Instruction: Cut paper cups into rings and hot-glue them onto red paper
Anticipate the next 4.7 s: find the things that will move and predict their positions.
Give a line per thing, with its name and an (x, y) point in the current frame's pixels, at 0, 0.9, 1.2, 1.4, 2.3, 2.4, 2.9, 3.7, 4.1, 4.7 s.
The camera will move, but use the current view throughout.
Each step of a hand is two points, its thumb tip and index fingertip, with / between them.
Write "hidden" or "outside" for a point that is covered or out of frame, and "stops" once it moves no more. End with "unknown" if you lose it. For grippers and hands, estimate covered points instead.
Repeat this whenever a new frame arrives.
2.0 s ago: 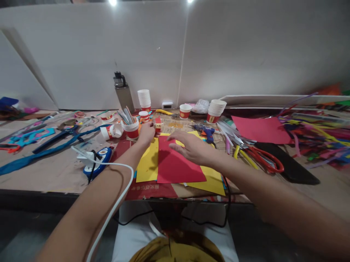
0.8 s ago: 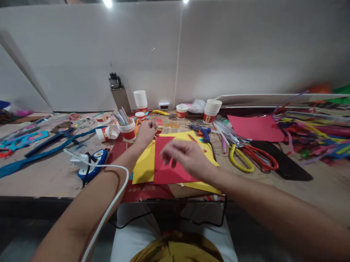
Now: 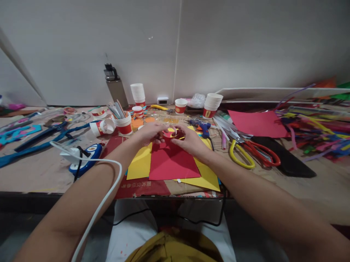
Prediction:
red paper sheet with round cutout: (173, 160) (173, 160) (173, 160) (173, 160) (174, 159) (174, 159) (179, 161) (182, 161) stops
left hand: (169, 126)/(167, 131) (165, 122)/(172, 127) (163, 123)/(165, 128) (161, 124)/(160, 131) (165, 134)/(164, 130) (162, 127)/(162, 131) (157, 130)/(161, 131) (159, 131)/(158, 134) (161, 127)/(160, 131) (173, 145)/(169, 132)
right hand: (173, 140)/(171, 128) (172, 136)/(170, 128) (172, 139)/(171, 129) (175, 136)/(174, 132) (174, 151)/(176, 142) (175, 150)/(176, 142) (180, 149)/(180, 143) (174, 145)/(175, 135) (175, 146)/(175, 138) (202, 126)/(209, 130)

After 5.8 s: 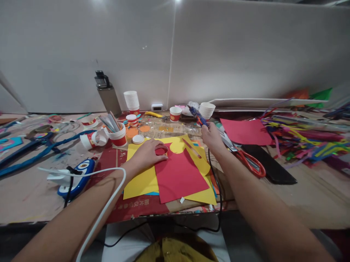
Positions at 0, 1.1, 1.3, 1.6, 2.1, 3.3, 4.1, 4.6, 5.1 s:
red paper cup ring: (161, 151) (162, 151) (162, 151) (163, 152) (163, 152) (164, 155) (164, 154) (162, 153) (159, 138)
red paper sheet with round cutout: (179, 175) (179, 175) (178, 178) (178, 179) (179, 181) (181, 186) stops
blue hot glue gun: (199, 116) (191, 126) stops
large yellow paper sheet: (166, 170) (166, 170) (166, 171) (165, 172) (165, 173) (167, 177) stops
left hand: (168, 157)/(167, 150) (168, 157)/(165, 142) (169, 159)/(166, 143) (166, 148)/(162, 137) (161, 142)/(160, 138) (161, 141)/(162, 140) (168, 165)/(168, 149) (165, 161)/(167, 148) (162, 141)/(161, 133)
right hand: (201, 127)/(198, 127) (174, 138)/(175, 138) (174, 138)/(176, 140) (175, 138)/(178, 141) (174, 143)/(174, 143) (169, 145)/(168, 144) (191, 138)/(195, 139) (192, 135)/(195, 136) (191, 131)/(195, 132)

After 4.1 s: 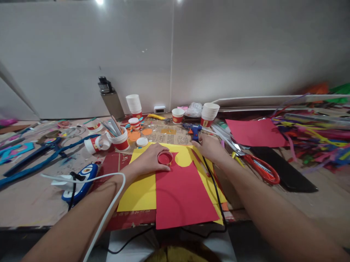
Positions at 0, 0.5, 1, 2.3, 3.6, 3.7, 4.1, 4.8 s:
red paper cup ring: (165, 158) (163, 157) (159, 141) (164, 155) (163, 159) (161, 156) stops
red paper sheet with round cutout: (183, 193) (183, 193) (183, 193) (183, 193) (185, 188) (183, 183) stops
blue hot glue gun: (194, 129) (194, 129) (194, 127) (191, 115) (186, 128) (186, 128) (180, 134) (181, 133)
left hand: (170, 169)/(170, 152) (167, 165)/(169, 152) (163, 145)/(162, 136) (168, 163)/(167, 146) (168, 171)/(162, 147) (167, 168)/(161, 146) (166, 161)/(160, 147) (165, 158)/(160, 151)
right hand: (194, 141)/(199, 141) (195, 137)/(199, 138) (194, 133)/(199, 134) (192, 124)/(191, 121) (186, 137)/(184, 136) (187, 136)/(185, 136) (183, 142)/(184, 144) (184, 141)/(181, 140)

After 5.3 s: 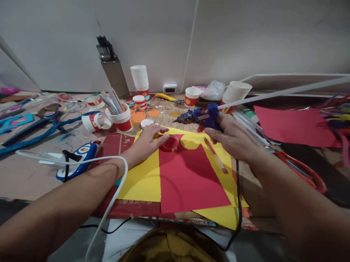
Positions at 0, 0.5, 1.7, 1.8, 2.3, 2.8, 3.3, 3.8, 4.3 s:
left hand: (169, 137)/(168, 131) (174, 149)/(170, 138) (169, 149)/(169, 134) (170, 150)/(170, 131) (171, 152)/(171, 133) (169, 145)/(173, 135) (169, 148)/(171, 135) (171, 152)/(172, 134) (169, 150)/(169, 130)

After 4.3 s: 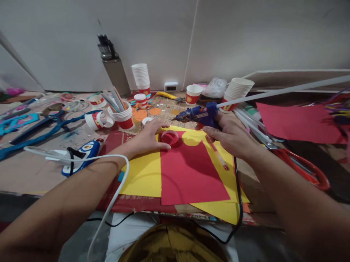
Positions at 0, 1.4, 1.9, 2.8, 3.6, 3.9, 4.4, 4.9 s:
red paper cup ring: (170, 138) (168, 138) (164, 127) (155, 107) (151, 109) (154, 113) (164, 135) (164, 142)
red paper sheet with round cutout: (191, 171) (191, 171) (191, 171) (212, 142) (185, 163) (184, 159) (193, 163) (194, 167)
blue hot glue gun: (202, 114) (210, 116) (208, 122) hidden (209, 123) stops
left hand: (170, 147)/(170, 128) (172, 147)/(171, 132) (170, 132)/(168, 123) (155, 113)/(156, 105) (155, 113)/(153, 105) (158, 117)/(155, 106) (168, 143)/(169, 127) (165, 154)/(166, 136)
right hand: (202, 127)/(196, 114) (207, 122)/(207, 125) (203, 126)/(210, 121) (212, 122)/(218, 123) (182, 161)/(173, 140) (174, 156)/(173, 136) (182, 139)/(185, 135) (175, 142)/(170, 134)

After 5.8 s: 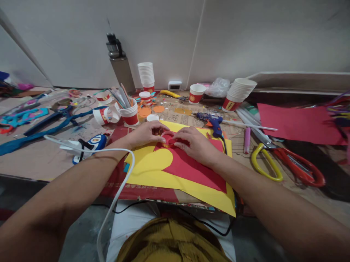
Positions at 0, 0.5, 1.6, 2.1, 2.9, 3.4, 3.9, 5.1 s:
blue hot glue gun: (213, 121) (213, 121) (211, 121) (225, 104) (194, 124) (186, 131) (182, 132) (181, 133)
right hand: (174, 143)/(171, 142) (175, 143)/(171, 142) (210, 127)/(219, 128) (220, 119)/(221, 115) (195, 136)/(191, 124) (187, 141)/(184, 133) (185, 142)/(183, 133) (185, 143)/(185, 137)

